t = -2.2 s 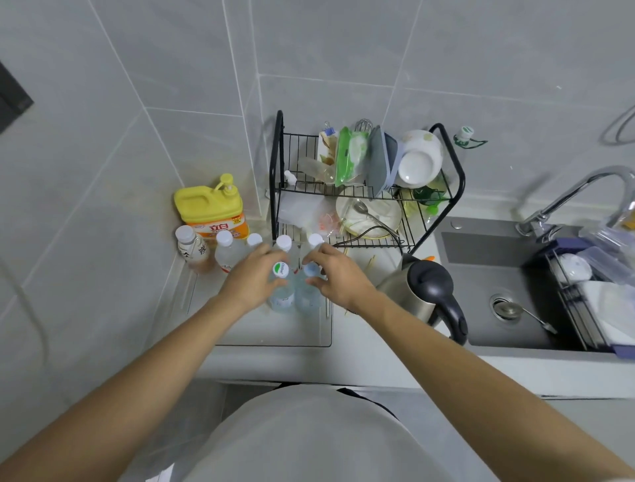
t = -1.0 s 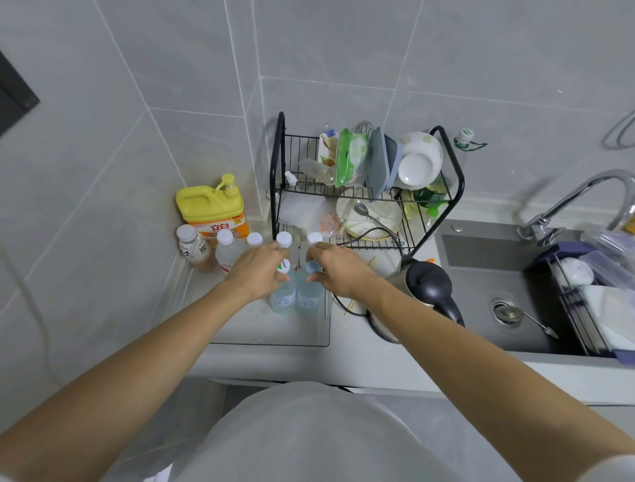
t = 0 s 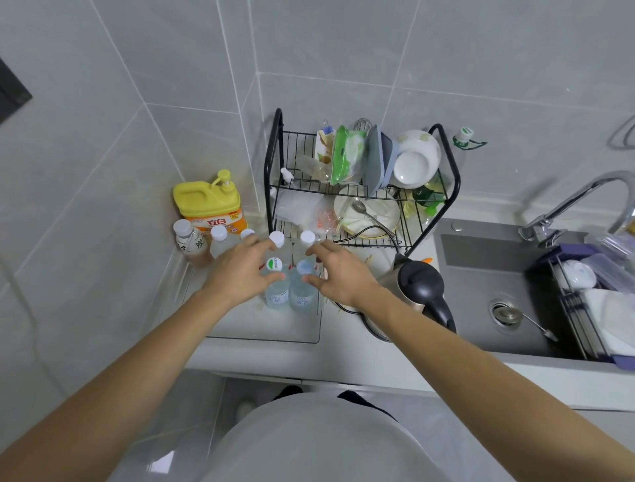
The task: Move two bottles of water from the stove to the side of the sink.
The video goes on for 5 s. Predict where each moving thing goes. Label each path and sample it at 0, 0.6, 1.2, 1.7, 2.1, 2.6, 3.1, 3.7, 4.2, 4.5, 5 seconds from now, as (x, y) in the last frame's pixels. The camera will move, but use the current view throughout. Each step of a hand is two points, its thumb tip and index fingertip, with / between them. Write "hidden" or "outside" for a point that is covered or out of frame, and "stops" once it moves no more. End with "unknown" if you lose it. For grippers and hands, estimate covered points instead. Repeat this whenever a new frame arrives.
left hand: (284, 275)/(275, 251) (389, 245)/(391, 209) outside unknown
right hand: (306, 277)/(310, 254) (402, 261)/(424, 239) outside unknown

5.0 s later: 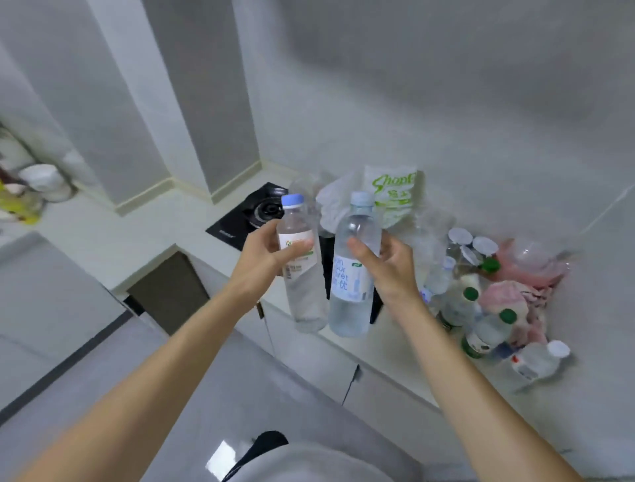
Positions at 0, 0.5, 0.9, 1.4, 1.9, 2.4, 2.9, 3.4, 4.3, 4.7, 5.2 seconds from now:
clear water bottle with bright blue cap and white label: (302, 264) outside outside outside outside hidden outside outside outside outside outside
pale blue Bonjour Foret water bottle: (354, 266) (4, 283) outside outside outside outside outside outside outside outside outside
left hand: (311, 241)/(306, 230) outside outside outside unknown
right hand: (347, 246)/(351, 241) outside/(18, 262) outside outside outside outside outside outside outside outside outside

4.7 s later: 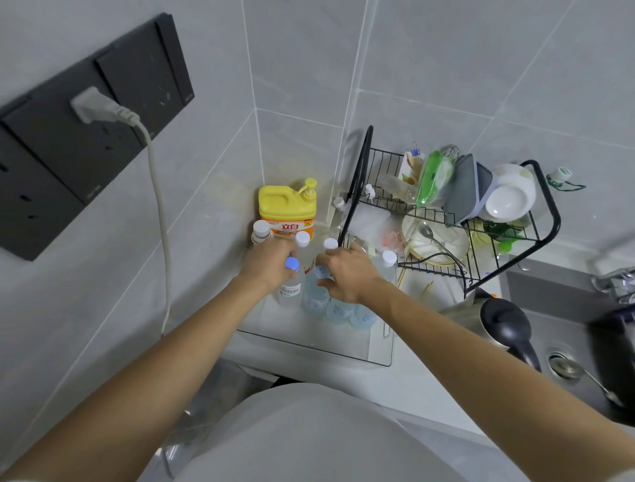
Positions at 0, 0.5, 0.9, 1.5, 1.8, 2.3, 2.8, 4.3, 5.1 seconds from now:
left hand: (292, 271)/(292, 262) (294, 274)/(294, 264) (294, 276)/(293, 268) (307, 291)/(297, 270) (309, 289)/(301, 270) (310, 284)/(298, 263) (365, 220)/(354, 184) unknown
right hand: (322, 279)/(324, 266) (323, 279)/(327, 266) (322, 281)/(327, 266) (316, 286)/(326, 268) (321, 282)/(332, 270) (317, 280)/(325, 262) (389, 243)/(400, 221) unknown

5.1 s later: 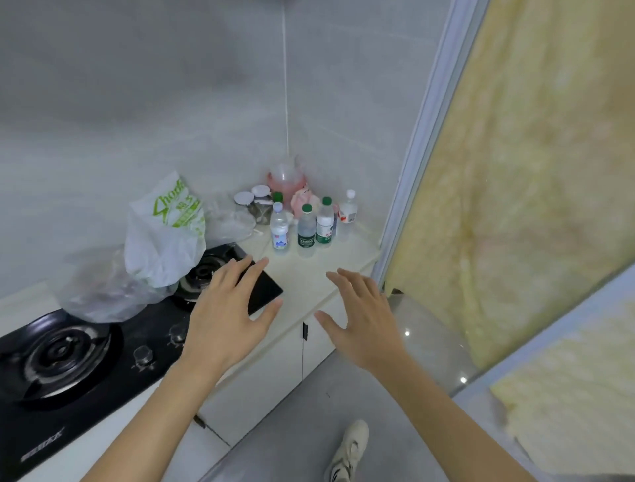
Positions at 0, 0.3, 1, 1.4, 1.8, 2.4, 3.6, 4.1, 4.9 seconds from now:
water bottle with blue mountain label: (279, 229) (279, 229) (278, 226) (278, 233) (275, 233) (281, 246) hidden hidden hidden
water bottle with white cap and red-white label: (347, 214) (347, 214) (348, 207) (348, 214) (356, 211) (339, 193) hidden hidden hidden
left hand: (277, 297)/(262, 259) (302, 234)/(289, 210) (299, 222)/(286, 209) (292, 228)/(287, 211) (289, 224)/(279, 211) (296, 217)/(279, 209) unknown
right hand: (318, 310)/(330, 272) (342, 242)/(347, 220) (344, 210)/(356, 196) (344, 219)/(348, 210) (351, 216)/(355, 207) (341, 177)/(327, 165) unknown

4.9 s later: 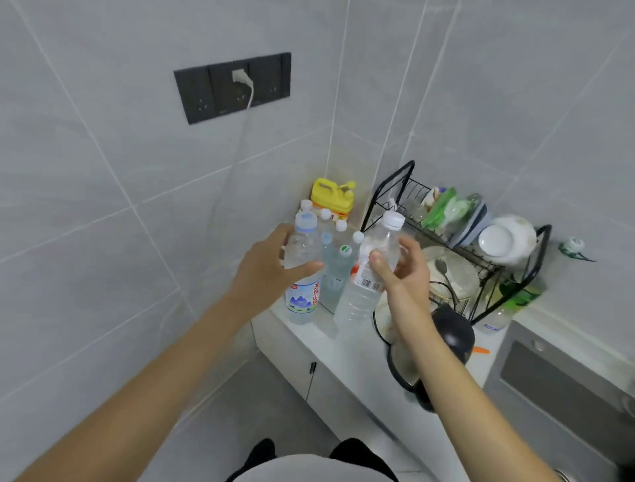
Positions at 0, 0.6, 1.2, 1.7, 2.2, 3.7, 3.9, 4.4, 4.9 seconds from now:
water bottle with blue mountain label: (303, 269) (323, 256) (328, 282) (326, 279) (324, 279) (324, 276) (323, 282) stops
water bottle with white cap and red-white label: (370, 270) (349, 275) (350, 297) (349, 292) stops
left hand: (323, 262)/(305, 237) (333, 258)/(330, 240) (326, 291)/(332, 270) (331, 287)/(329, 268) (327, 284)/(327, 267) (330, 278)/(329, 251) (328, 253)/(327, 231) (372, 260)/(393, 232) outside
right hand: (372, 257)/(388, 241) (342, 266)/(363, 254) (331, 294)/(349, 279) (336, 281)/(354, 279) (350, 296)/(346, 274) (340, 283)/(354, 271) (347, 266)/(365, 258) (374, 277)/(415, 267) outside

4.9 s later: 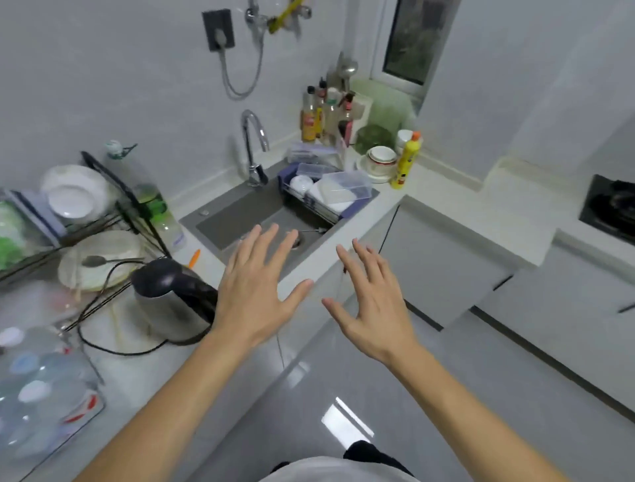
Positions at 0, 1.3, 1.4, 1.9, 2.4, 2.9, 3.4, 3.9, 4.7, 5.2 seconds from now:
C'estbon water bottle with green cap and dark green label: hidden outside outside outside outside outside outside outside outside (501, 430)
Nongfu water bottle with green cap and white-green label: hidden outside outside outside outside outside outside outside outside (478, 329)
left hand: (310, 277)/(292, 228) outside outside outside outside outside outside outside outside (572, 400)/(519, 410)
right hand: (326, 293)/(343, 243) outside outside outside outside outside outside outside outside (503, 339)/(464, 325)

